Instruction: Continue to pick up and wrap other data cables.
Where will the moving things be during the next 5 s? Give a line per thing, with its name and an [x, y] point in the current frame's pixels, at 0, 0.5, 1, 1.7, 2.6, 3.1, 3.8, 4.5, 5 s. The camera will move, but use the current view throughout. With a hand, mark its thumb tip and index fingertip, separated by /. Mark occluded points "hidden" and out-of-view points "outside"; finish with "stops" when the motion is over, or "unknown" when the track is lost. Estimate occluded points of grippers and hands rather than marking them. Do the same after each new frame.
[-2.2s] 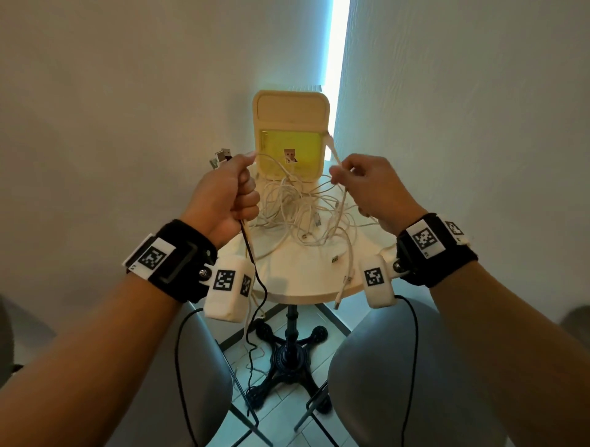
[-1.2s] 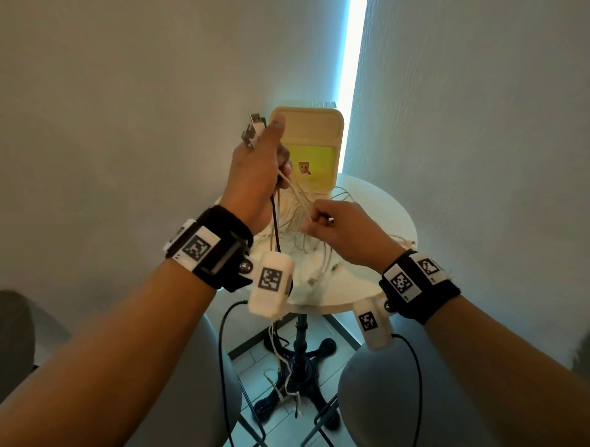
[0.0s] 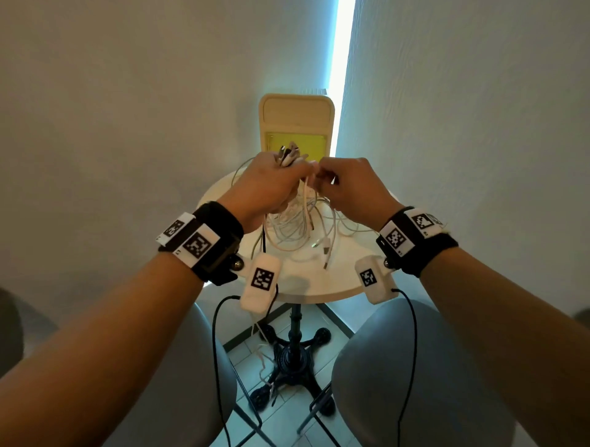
bundle of black and white data cables: [277, 180] [258, 156] [241, 196] [233, 169] [248, 155] [226, 171] [208, 195] [184, 175] [205, 152]
white data cable: [306, 192] [297, 179] [295, 173] [278, 93] [279, 100] [279, 164] [323, 175] [262, 270] [227, 288]
tangle of white cables: [295, 219] [295, 219] [295, 196] [295, 195] [279, 201] [275, 208] stops
left hand: [312, 167]/[304, 182] [292, 123]/[281, 147] [272, 191]/[257, 195] [256, 138]/[221, 135] [279, 124]/[283, 139] [258, 158]/[251, 166] [241, 165]/[238, 198] [210, 133]/[215, 151] [210, 74]/[212, 131]
right hand: [311, 179]/[321, 188] [313, 197]/[315, 200] [323, 148]/[332, 159] [320, 142]/[330, 150] [297, 180]/[305, 188] [312, 145]/[315, 160] [339, 75]/[337, 108] [288, 270]/[285, 273] [242, 243]/[242, 257]

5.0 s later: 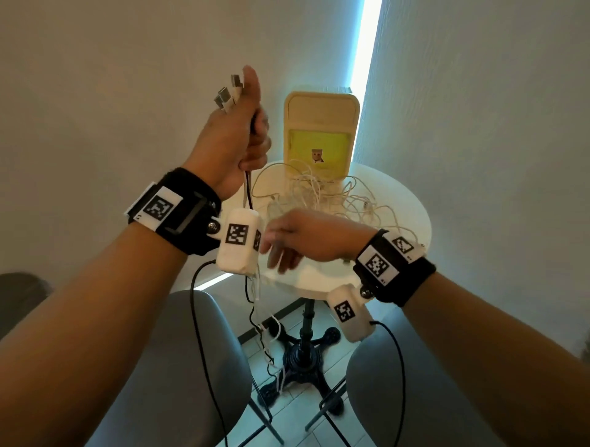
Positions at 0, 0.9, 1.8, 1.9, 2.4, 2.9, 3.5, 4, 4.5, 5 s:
bundle of black and white data cables: [242, 147] [262, 184] [280, 203] [281, 206] [282, 214] [285, 210] [274, 170] [273, 160] [253, 144] [276, 178]
white data cable: hidden hidden [349, 235] [349, 235] [347, 199] [320, 174] [301, 175] [290, 192] [296, 174] [307, 182]
left hand: [251, 71]/[250, 126] [269, 134]/[245, 152] [309, 182]/[282, 185] [309, 186]/[283, 191] [315, 194]/[316, 207] [323, 185]/[324, 190] [292, 121]/[297, 145] [300, 118]/[280, 137] [274, 86]/[241, 112] [321, 182]/[304, 191]
right hand: [270, 238]/[269, 252] [266, 198]/[273, 226] [316, 187]/[335, 195] [329, 215]/[347, 217] [344, 170]/[344, 174] [336, 169]/[337, 165] [313, 195]/[318, 209] [297, 209]/[304, 221] [316, 190]/[315, 205] [319, 172]/[320, 183]

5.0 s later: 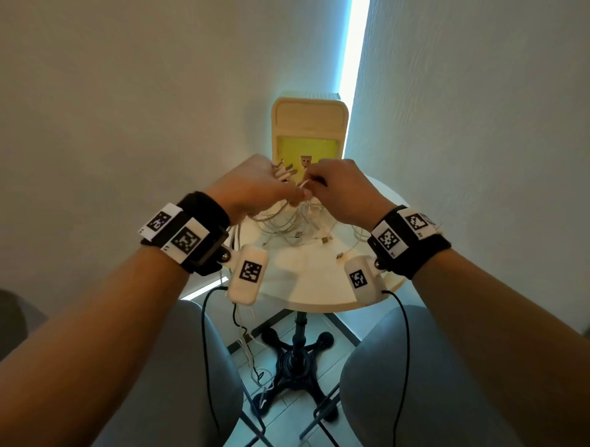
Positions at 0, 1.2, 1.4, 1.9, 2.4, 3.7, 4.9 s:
bundle of black and white data cables: [263, 189] [251, 193] [257, 194] [257, 197] [260, 199] [256, 164] [268, 173]
white data cable: [295, 192] [303, 171] [310, 172] [310, 175] [312, 179] [301, 158] [313, 146]
left hand: [309, 193]/[291, 202] [284, 163]/[270, 177] [290, 168]/[276, 182] [290, 170]/[277, 185] [294, 173]/[282, 188] [293, 115]/[276, 137] [308, 149]/[306, 151]
right hand: [307, 180]/[309, 191] [363, 232]/[389, 225] [373, 245]/[384, 241] [359, 164]/[364, 164] [361, 214]/[379, 204] [295, 205]/[294, 208] [312, 192]/[310, 197]

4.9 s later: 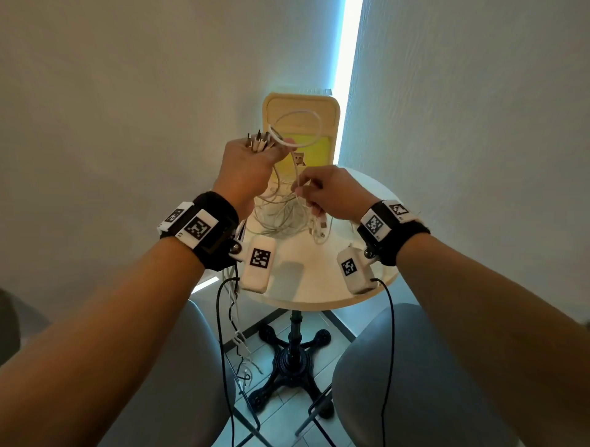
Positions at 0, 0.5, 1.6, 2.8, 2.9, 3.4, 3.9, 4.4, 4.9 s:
bundle of black and white data cables: [254, 170] [229, 138] [247, 185] [257, 183] [251, 182] [244, 185] [244, 194] [242, 191] [223, 185]
white data cable: [300, 143] [273, 93] [302, 168] [319, 179] [318, 173] [308, 177] [301, 190] [297, 179] [277, 127]
left hand: [293, 146]/[292, 147] [265, 77]/[271, 96] [282, 170]/[276, 175] [290, 166]/[290, 162] [281, 163]/[278, 161] [274, 167]/[271, 165] [276, 177]/[273, 174] [275, 175]/[269, 173] [247, 164]/[246, 171]
right hand: [300, 190]/[299, 194] [304, 173]/[298, 175] [320, 154]/[308, 153] [331, 155]/[321, 146] [344, 167]/[344, 158] [363, 238]/[360, 221] [334, 211]/[328, 203] [304, 82]/[306, 109] [309, 113]/[300, 131]

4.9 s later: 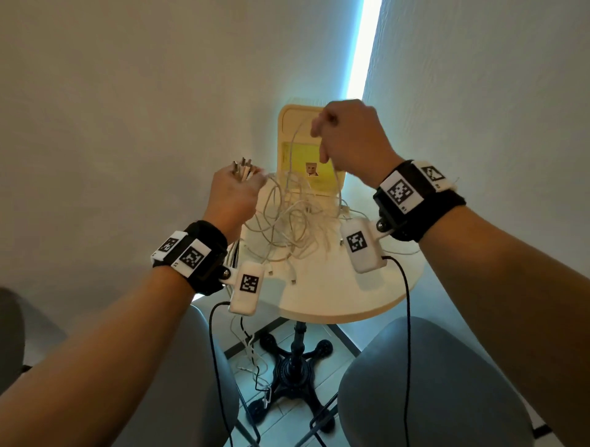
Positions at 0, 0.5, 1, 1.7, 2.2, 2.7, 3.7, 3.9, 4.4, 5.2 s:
bundle of black and white data cables: [240, 194] [239, 189] [183, 160] [185, 161] [182, 169] [235, 201] [270, 250] [267, 221] [261, 216] [270, 205]
white data cable: [297, 138] [322, 67] [382, 156] [254, 277] [245, 276] [263, 263] hidden hidden hidden hidden
left hand: [264, 173]/[263, 181] [262, 163]/[263, 176] [200, 90]/[198, 125] [174, 73]/[184, 113] [169, 73]/[176, 110] [249, 130]/[238, 156] [290, 203]/[278, 176] [288, 157]/[276, 175] [270, 148]/[248, 172] [287, 151]/[268, 178]
right hand: [330, 125]/[320, 142] [346, 83]/[339, 98] [388, 93]/[368, 87] [259, 234]/[266, 220] [221, 263]/[228, 278] [241, 241]/[247, 251] [230, 179]/[234, 161] [283, 125]/[267, 139] [258, 215]/[260, 243] [264, 212]/[266, 237]

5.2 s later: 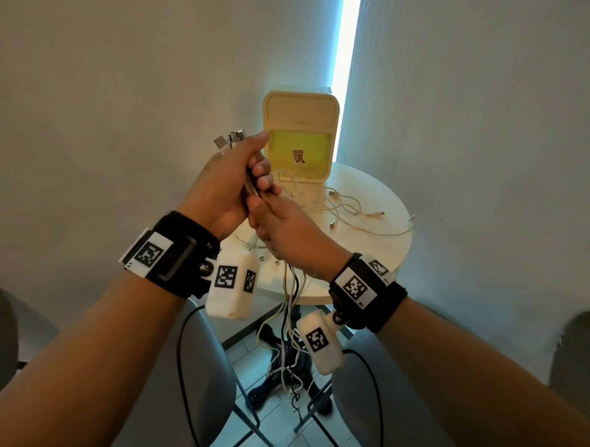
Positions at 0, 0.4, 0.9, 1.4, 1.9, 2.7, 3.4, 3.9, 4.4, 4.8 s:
bundle of black and white data cables: [254, 189] [229, 197] [241, 210] [245, 200] [261, 183] [221, 162] [207, 175] [225, 168] [220, 147] [217, 191]
white data cable: [360, 210] [352, 204] [346, 199] [344, 126] [280, 178] [258, 176] [265, 139] [263, 139] [275, 148] [294, 155]
left hand: [268, 135]/[250, 162] [240, 141]/[215, 162] [258, 155]/[235, 181] [265, 154]/[237, 167] [303, 138]/[290, 161] [236, 88]/[202, 122] [241, 125]/[220, 147] [257, 110]/[259, 124] [239, 65]/[258, 98] [239, 127]/[254, 145]
right hand: [249, 197]/[251, 221] [313, 186]/[314, 196] [359, 203]/[359, 202] [347, 124]/[352, 124] [281, 179]/[279, 159] [242, 178]/[254, 163] [270, 133]/[274, 143] [261, 142]/[263, 144] [286, 179]/[285, 189] [290, 113]/[284, 115]

